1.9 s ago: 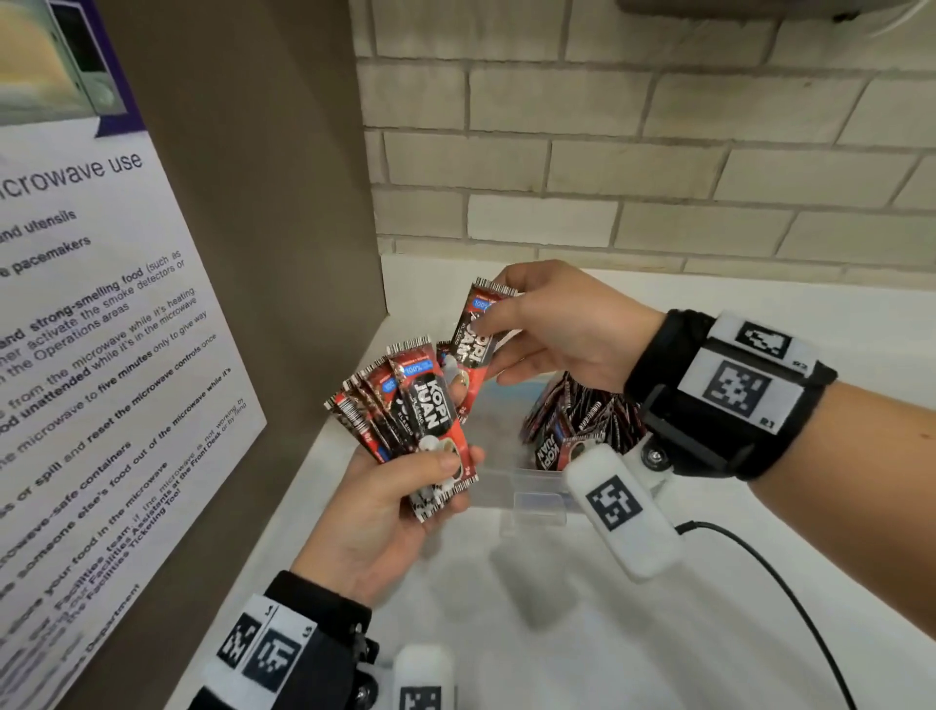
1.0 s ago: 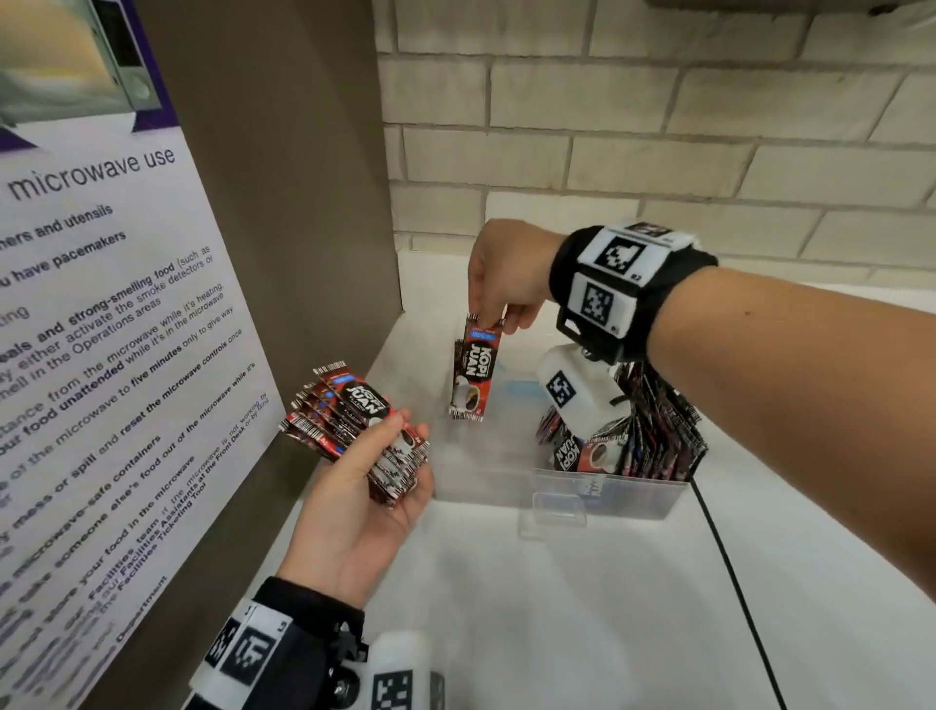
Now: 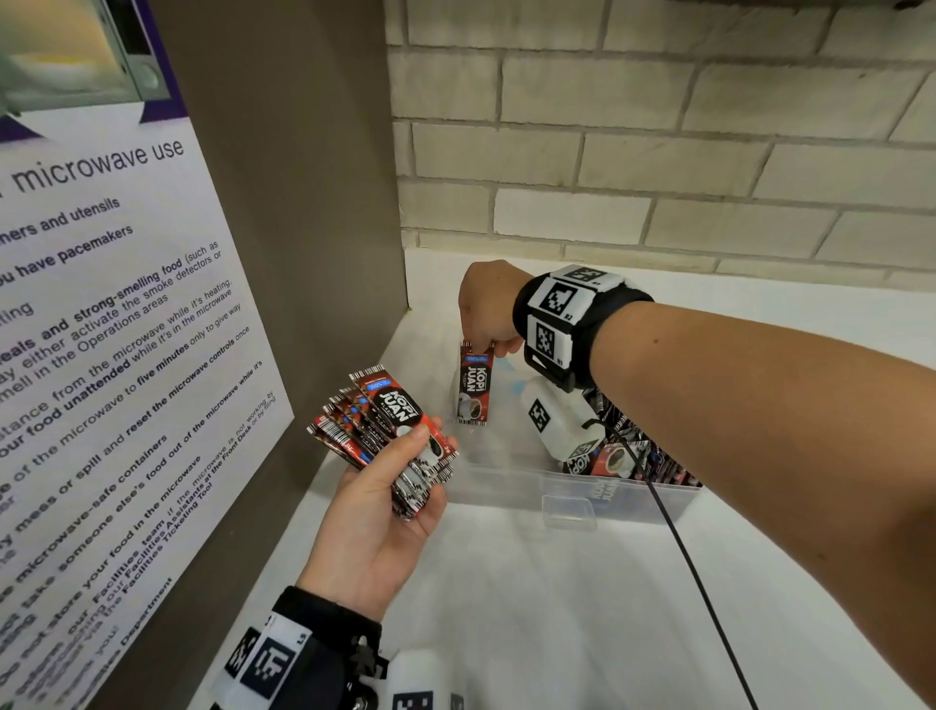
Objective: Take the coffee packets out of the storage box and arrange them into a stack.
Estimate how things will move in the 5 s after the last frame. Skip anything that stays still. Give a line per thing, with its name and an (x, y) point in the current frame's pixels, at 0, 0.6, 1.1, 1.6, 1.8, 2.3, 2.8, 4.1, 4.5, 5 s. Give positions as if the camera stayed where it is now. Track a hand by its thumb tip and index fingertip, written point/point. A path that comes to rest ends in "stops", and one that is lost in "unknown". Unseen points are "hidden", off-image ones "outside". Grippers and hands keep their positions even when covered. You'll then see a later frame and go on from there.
bunch of red-black coffee packets: (386, 436) (418, 419) (460, 431) (434, 425) (408, 414) (375, 417) (389, 419) (447, 433) (447, 435) (421, 421)
Kopi Juan coffee packet: hidden (447, 407) (533, 409) (512, 394) (488, 343) (472, 390) (473, 388) (468, 360) stops
Kopi Juan coffee packet: hidden hidden hidden hidden hidden (399, 406) (411, 408) (486, 421) (502, 403) (497, 381)
left hand: (426, 428)/(436, 413) (470, 444)/(448, 410) (528, 498)/(524, 444) (494, 486)/(483, 417) (466, 412)/(457, 388) (388, 393)/(413, 384) (406, 397)/(426, 383) (488, 449)/(500, 431) (505, 486)/(506, 436) (491, 444)/(477, 404)
right hand: (477, 337)/(477, 327) (469, 274)/(475, 260) (527, 346)/(530, 348) (527, 340)/(526, 336) (511, 286)/(508, 282) (473, 341)/(471, 340) (480, 343)/(480, 338) (493, 377)/(502, 356) (527, 368)/(537, 376) (539, 339)/(544, 341)

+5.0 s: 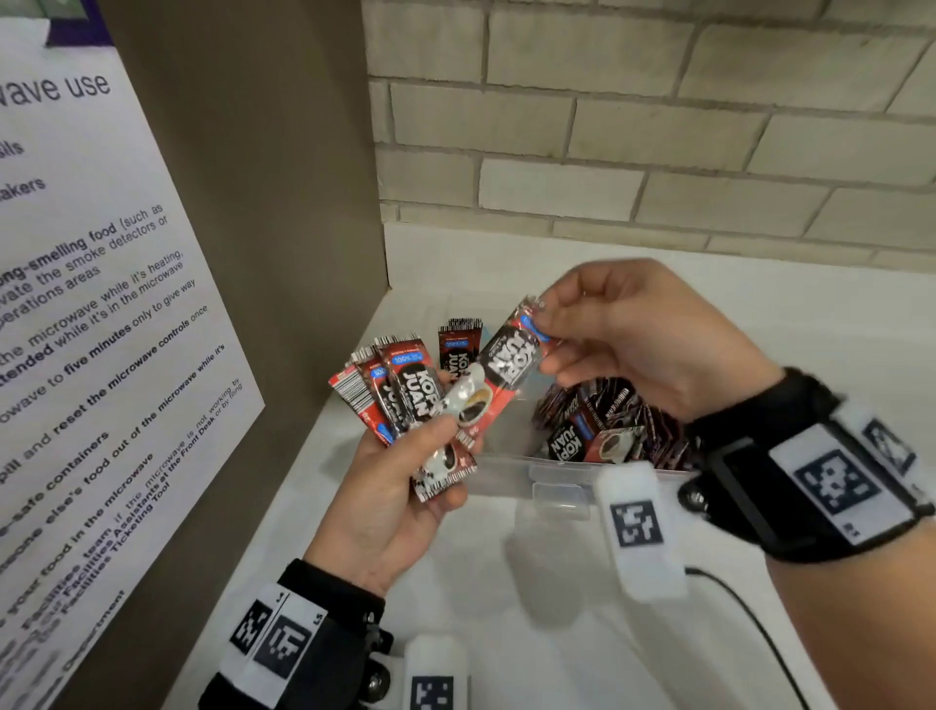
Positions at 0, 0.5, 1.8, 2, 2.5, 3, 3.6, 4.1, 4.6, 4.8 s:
bunch of red-black coffee packets: (405, 410) (375, 395) (370, 403) (371, 405) (393, 403) (423, 413) (406, 415) (372, 397) stops
Kopi Juan coffee packet: (497, 369) (461, 370) (453, 374) (457, 366) (457, 366) (457, 366) (457, 366) (457, 366) hidden hidden
Kopi Juan coffee packet: hidden (392, 399) (394, 400) (394, 403) (429, 401) (493, 405) (500, 389) (497, 290) (456, 389) (457, 383)
Kopi Juan coffee packet: hidden hidden hidden hidden hidden (436, 416) (416, 420) (377, 400) stops
left hand: (481, 433)/(466, 390) (383, 381)/(433, 380) (392, 382)/(408, 375) (389, 381)/(406, 374) (429, 406)/(431, 392) (486, 459)/(477, 411) (488, 480)/(460, 399) (406, 388)/(409, 371) (362, 368)/(402, 370) (367, 371)/(405, 370)
right hand: (532, 319)/(538, 321) (469, 336)/(467, 330) (458, 330)/(467, 320) (449, 313)/(461, 300) (463, 334)/(475, 317) (497, 346)/(510, 351) (534, 339)/(537, 353) (524, 249)/(511, 242) (459, 350)/(454, 343) (459, 344)/(461, 334)

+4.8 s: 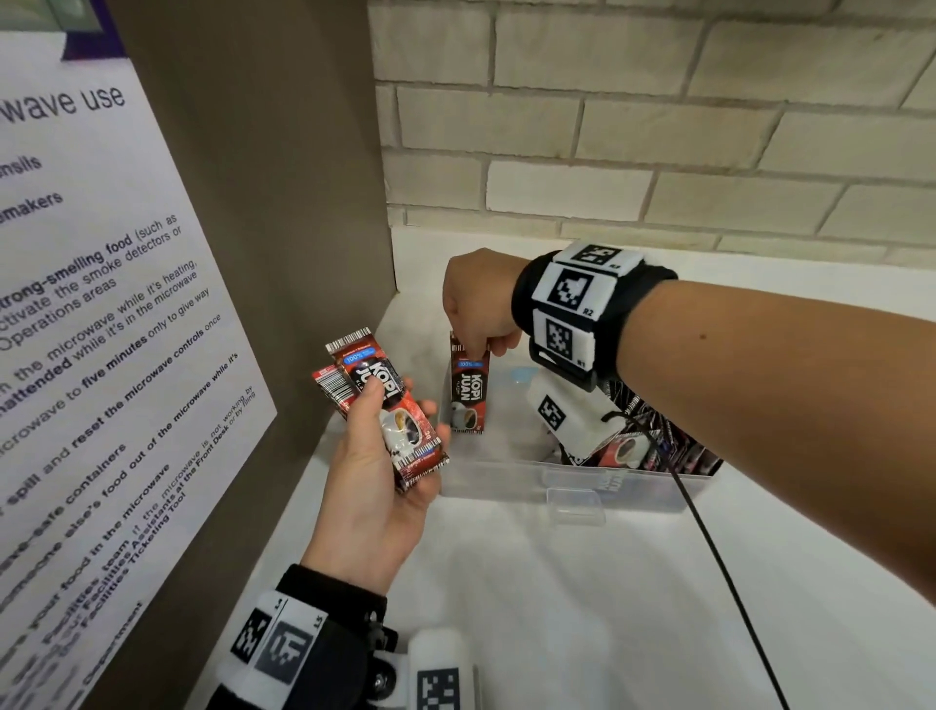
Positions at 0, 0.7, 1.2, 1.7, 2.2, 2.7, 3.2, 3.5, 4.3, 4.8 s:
bunch of red-black coffee packets: (383, 405) (386, 406) (386, 404) (426, 423) (374, 412) (366, 418) (383, 426) (386, 430) (400, 434) (396, 433)
Kopi Juan coffee packet: (388, 407) (391, 407) (393, 407) (487, 416) (486, 343) (468, 400) (471, 399) (469, 402) (480, 480) (477, 472)
clear plastic storage box: (573, 441) (573, 441) (573, 441) (573, 441) (573, 441) (573, 441) (573, 441) (573, 441) (592, 476) (583, 467)
left hand: (379, 378)/(417, 376) (390, 379)/(419, 377) (399, 384)/(418, 382) (488, 432)/(483, 398) (414, 392)/(408, 380) (400, 396)/(397, 390) (419, 403)/(416, 401) (421, 407)/(420, 406) (433, 416)/(436, 399) (428, 412)/(432, 398)
right hand: (470, 348)/(472, 338) (474, 330)/(478, 324) (444, 273)/(458, 263) (478, 416)/(496, 388) (490, 343)/(492, 342) (488, 393)/(488, 393) (488, 395)/(483, 393) (485, 397)/(483, 388) (476, 502)/(501, 434) (462, 501)/(472, 443)

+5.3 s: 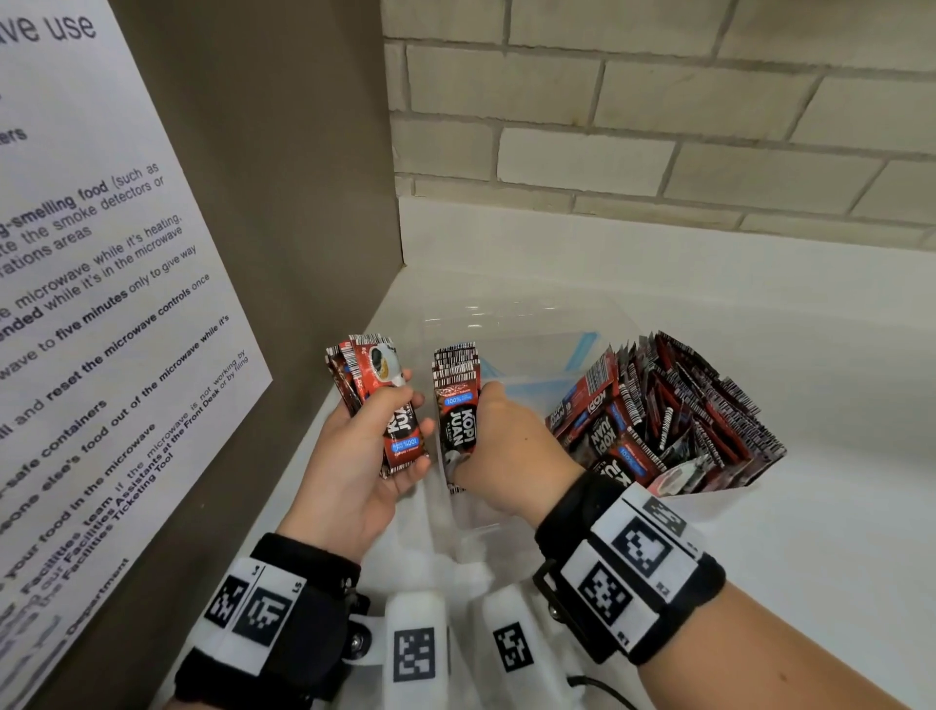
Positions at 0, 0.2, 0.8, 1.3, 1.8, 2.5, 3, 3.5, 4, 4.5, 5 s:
bunch of red-black coffee packets: (380, 403) (376, 401) (378, 402) (368, 396) (382, 382) (369, 382) (379, 378) (394, 385) (378, 395) stops
Kopi Juan coffee packet: hidden hidden hidden (376, 397) (421, 379) (450, 357) (467, 373) (454, 351) (458, 435) stops
left hand: (414, 378)/(414, 364) (410, 377)/(410, 362) (413, 375)/(411, 363) (385, 368)/(409, 361) (432, 385)/(436, 366) (451, 400)/(421, 367) (433, 383)/(427, 367) (467, 419)/(449, 379) (429, 388)/(410, 379) (438, 403)/(419, 380) (436, 407)/(423, 384)
right hand: (455, 445)/(468, 404) (455, 440)/(469, 400) (448, 437)/(469, 400) (449, 436)/(481, 390) (430, 410)/(449, 376) (468, 372)/(491, 317) (486, 384)/(491, 368) (478, 349)/(485, 342) (484, 420)/(483, 421) (456, 439)/(477, 384) (458, 449)/(480, 391)

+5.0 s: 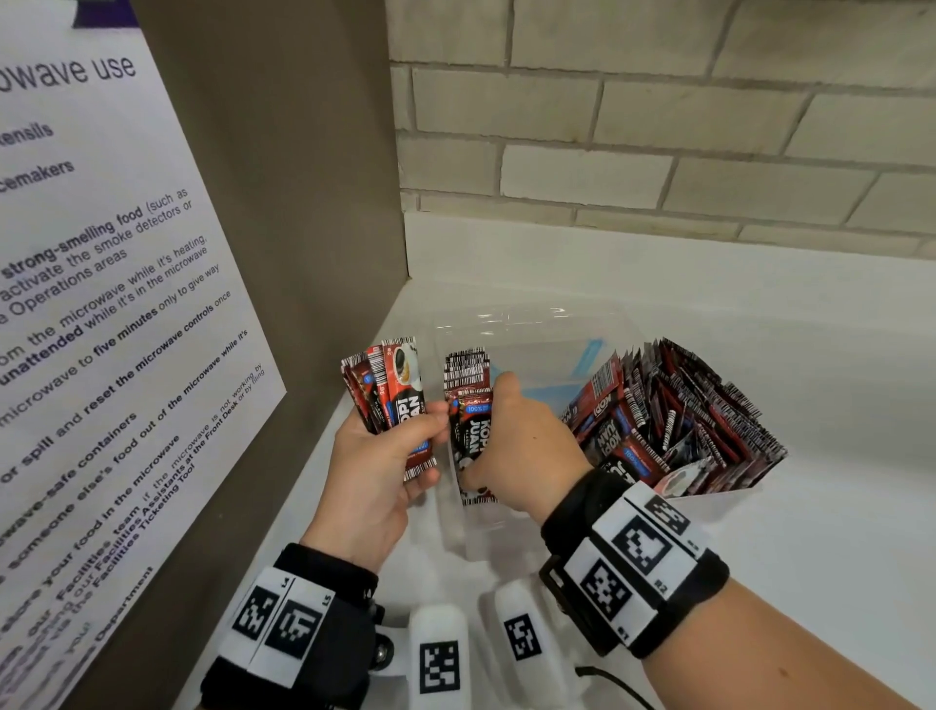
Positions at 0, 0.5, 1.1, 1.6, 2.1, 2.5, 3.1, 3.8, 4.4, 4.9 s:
bunch of red-black coffee packets: (392, 404) (398, 401) (394, 400) (382, 399) (418, 406) (377, 391) (375, 387) (389, 401) (397, 406) (396, 406)
Kopi Juan coffee packet: hidden hidden (407, 399) (395, 396) (498, 414) (503, 395) (468, 408) (477, 450) stops
Kopi Juan coffee packet: hidden hidden hidden hidden (434, 399) (390, 386) (388, 383) (400, 398) stops
left hand: (445, 417)/(431, 395) (447, 416)/(441, 386) (443, 412)/(437, 376) (400, 387)/(420, 373) (476, 429)/(480, 405) (479, 424)/(440, 389) (440, 393)/(429, 382) (445, 401)/(430, 384) (453, 426)/(437, 391) (452, 418)/(434, 392)
right hand: (467, 458)/(487, 401) (466, 448)/(482, 389) (463, 441)/(485, 396) (473, 437)/(506, 384) (510, 355)/(505, 336) (548, 362)/(545, 361) (482, 444)/(489, 430) (494, 474)/(494, 466) (466, 466)/(490, 430) (458, 466)/(476, 434)

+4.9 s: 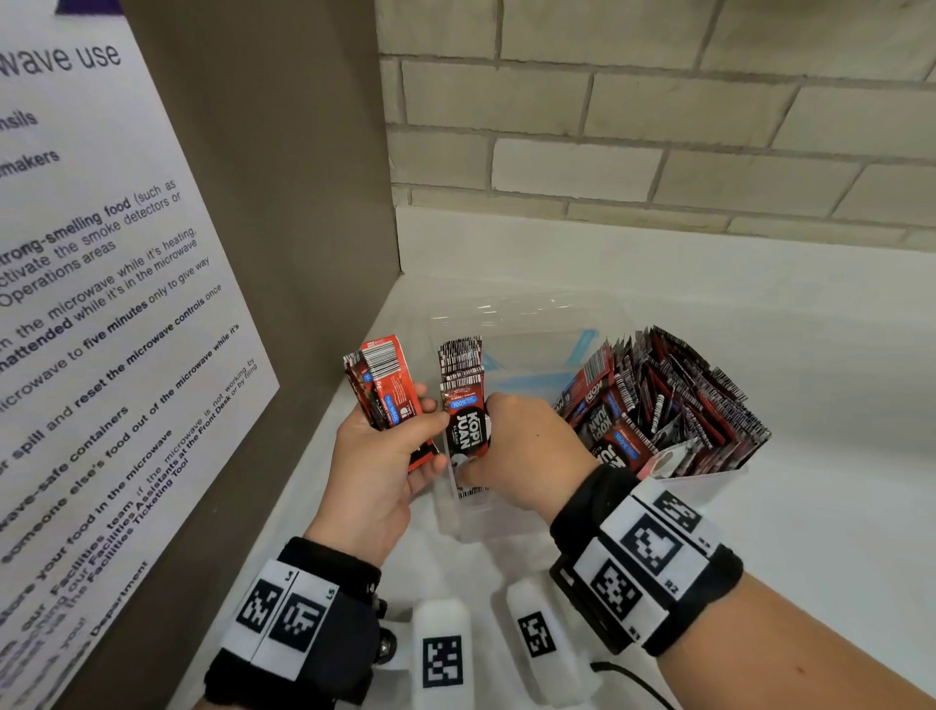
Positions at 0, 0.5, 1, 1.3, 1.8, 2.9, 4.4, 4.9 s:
bunch of red-black coffee packets: (390, 400) (396, 394) (373, 384) (373, 384) (373, 381) (388, 395) (378, 386) (370, 384)
Kopi Juan coffee packet: (468, 436) (470, 461) (470, 461) (470, 461) (470, 461) hidden hidden hidden
Kopi Juan coffee packet: (398, 397) (446, 381) (466, 365) (458, 383) (470, 385) (474, 454) (453, 400) (451, 397)
left hand: (447, 411)/(429, 385) (456, 397)/(460, 372) (414, 359)/(440, 346) (449, 390)/(440, 347) (440, 382)/(432, 355) (441, 399)/(428, 390) (432, 400)/(419, 377) (426, 398)/(411, 374)
right hand: (453, 459)/(470, 427) (444, 371)/(456, 344) (493, 361)/(471, 369) (459, 427)/(473, 359) (477, 393)/(474, 393) (461, 478)/(481, 420) (436, 425)/(452, 393) (430, 423)/(447, 418)

